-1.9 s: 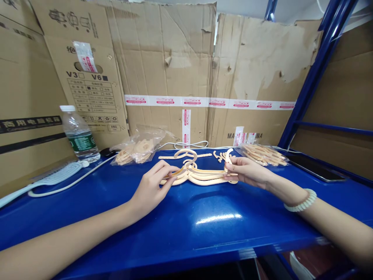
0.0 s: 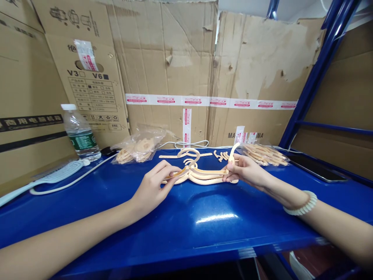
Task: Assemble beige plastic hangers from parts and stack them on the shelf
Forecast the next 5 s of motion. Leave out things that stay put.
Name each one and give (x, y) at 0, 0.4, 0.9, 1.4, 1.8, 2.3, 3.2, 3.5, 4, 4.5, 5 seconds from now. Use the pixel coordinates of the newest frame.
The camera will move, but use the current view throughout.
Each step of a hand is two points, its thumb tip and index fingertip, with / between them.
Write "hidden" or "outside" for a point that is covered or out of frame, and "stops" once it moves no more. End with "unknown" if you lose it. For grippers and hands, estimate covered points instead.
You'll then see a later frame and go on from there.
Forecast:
beige plastic hanger: (191, 167) (188, 165) (190, 176) (191, 179) (190, 179) (190, 179) (191, 175) stops
curved beige hanger end piece: (233, 154) (236, 152) (239, 171) (242, 178) (241, 179) hidden hidden (237, 178) stops
left hand: (176, 176)/(183, 173) (174, 176)/(181, 171) (169, 184)/(174, 186) (167, 185)/(172, 187) (168, 185)/(170, 187) (169, 185)/(170, 186) (166, 183)/(169, 182) (166, 182)/(168, 183) (160, 177)/(163, 178) (156, 169)/(159, 170) (156, 168)/(158, 170)
right hand: (222, 167)/(230, 164) (224, 162)/(230, 161) (242, 163)/(241, 166) (247, 181)/(247, 179) (243, 181)/(249, 178) (222, 189)/(218, 177) (220, 181)/(217, 173) (223, 169)/(220, 165) (241, 145)/(240, 151) stops

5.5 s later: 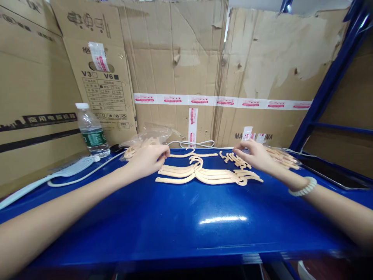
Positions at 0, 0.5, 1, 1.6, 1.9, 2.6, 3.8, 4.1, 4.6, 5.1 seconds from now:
beige plastic hanger: (192, 153) (192, 154) (192, 154) (191, 148) (197, 165) (196, 167) (191, 167) (188, 165) (193, 169) (196, 177)
curved beige hanger end piece: (223, 156) (222, 156) (222, 157) (237, 142) (240, 151) (237, 157) (239, 153) (240, 149) (245, 186) (254, 188)
left hand: (162, 156)/(166, 158) (181, 154)/(183, 152) (186, 158)/(184, 154) (178, 157)/(182, 153) (180, 173)/(187, 173) (179, 175)/(186, 172) (180, 178)/(186, 174) (180, 176)/(185, 171) (177, 176)/(183, 173) (182, 184)/(184, 184)
right hand: (235, 149)/(235, 154) (223, 162)/(224, 158) (223, 166)/(225, 160) (228, 155)/(235, 152) (232, 167)/(231, 163) (231, 168)/(232, 170) (225, 166)/(233, 167) (228, 162)/(232, 162) (249, 171)/(242, 169) (249, 194)/(246, 191)

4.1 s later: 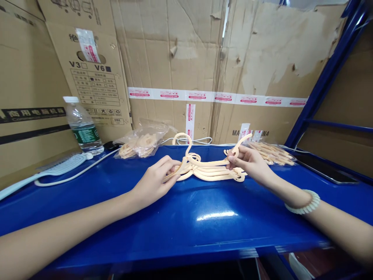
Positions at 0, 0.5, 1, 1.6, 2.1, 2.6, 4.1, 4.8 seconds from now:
beige plastic hanger: (194, 173) (194, 173) (194, 173) (194, 173) (194, 173) (194, 173) (204, 163) (201, 159)
beige plastic hanger: (186, 162) (191, 165) (194, 174) (195, 179) (195, 180) (194, 179) (203, 167) (204, 165)
curved beige hanger end piece: (239, 145) (243, 182) (252, 184) (246, 179) (248, 166) stops
stack of beige hangers: (199, 169) (199, 169) (199, 169) (199, 169) (199, 169) (199, 169) (203, 158) (205, 158)
left hand: (177, 173)/(183, 168) (174, 174)/(181, 170) (179, 181)/(182, 181) (176, 185)/(179, 185) (177, 185)/(180, 185) (177, 186)/(182, 185) (197, 172)/(193, 158) (189, 179)/(197, 176)
right hand: (226, 158)/(230, 158) (247, 167)/(239, 166) (246, 190)/(244, 187) (246, 180)/(247, 178) (243, 152)/(245, 153) (228, 158)/(241, 159) (209, 170)/(207, 157) (223, 139)/(222, 137)

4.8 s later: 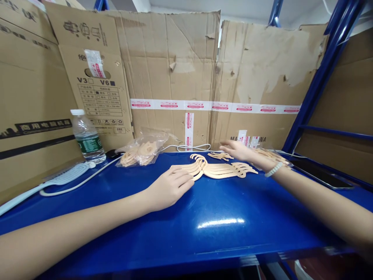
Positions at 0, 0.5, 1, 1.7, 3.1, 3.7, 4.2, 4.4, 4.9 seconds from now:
beige plastic hanger: (203, 174) (203, 174) (203, 174) (203, 174) (200, 174) (199, 169) (206, 165) (209, 160) (209, 162)
curved beige hanger end piece: hidden hidden hidden hidden (159, 169) (155, 167) (149, 167) (155, 164) (158, 164)
left hand: (189, 187)/(196, 184) (184, 197)/(186, 199) (186, 200)/(185, 203) (179, 180)/(190, 171) (171, 172)/(172, 177) (167, 169)/(168, 174) (172, 171)/(167, 172) stops
right hand: (221, 147)/(220, 145) (226, 152)/(228, 152) (225, 155)/(226, 153) (227, 153)/(229, 153) (201, 178)/(202, 161) (202, 175)/(205, 168) (212, 173)/(216, 171) (214, 169)/(216, 167) (214, 168)/(216, 167)

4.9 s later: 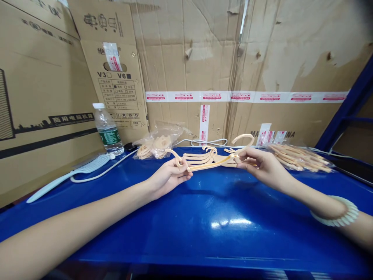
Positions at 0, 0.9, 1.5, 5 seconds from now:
beige plastic hanger: (232, 156) (231, 154) (222, 173) (219, 175)
curved beige hanger end piece: (176, 156) (166, 158) (164, 179) (164, 179)
left hand: (191, 166)/(185, 166) (187, 165)/(181, 163) (215, 241)/(233, 250) (212, 231)/(221, 198)
right hand: (237, 163)/(238, 163) (234, 166)/(235, 165) (230, 182)/(229, 184) unknown

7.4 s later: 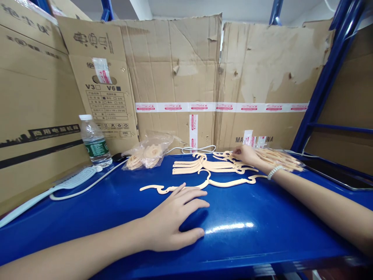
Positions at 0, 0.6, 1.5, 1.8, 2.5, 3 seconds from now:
beige plastic hanger: (202, 168) (202, 168) (203, 162) (209, 155) (217, 168) (217, 170)
curved beige hanger end piece: (235, 156) (195, 173) (159, 160) (150, 158) (156, 167) (156, 168)
left hand: (201, 235)/(211, 209) (199, 190)/(196, 180) (177, 166)/(171, 169) (169, 167)/(165, 167) (170, 176)/(167, 177) (171, 179)/(166, 181)
right hand: (233, 154)/(233, 156) (206, 168)/(208, 174) (216, 168)/(218, 170) (221, 163)/(222, 161) (229, 174)/(225, 171) (229, 175)/(226, 173)

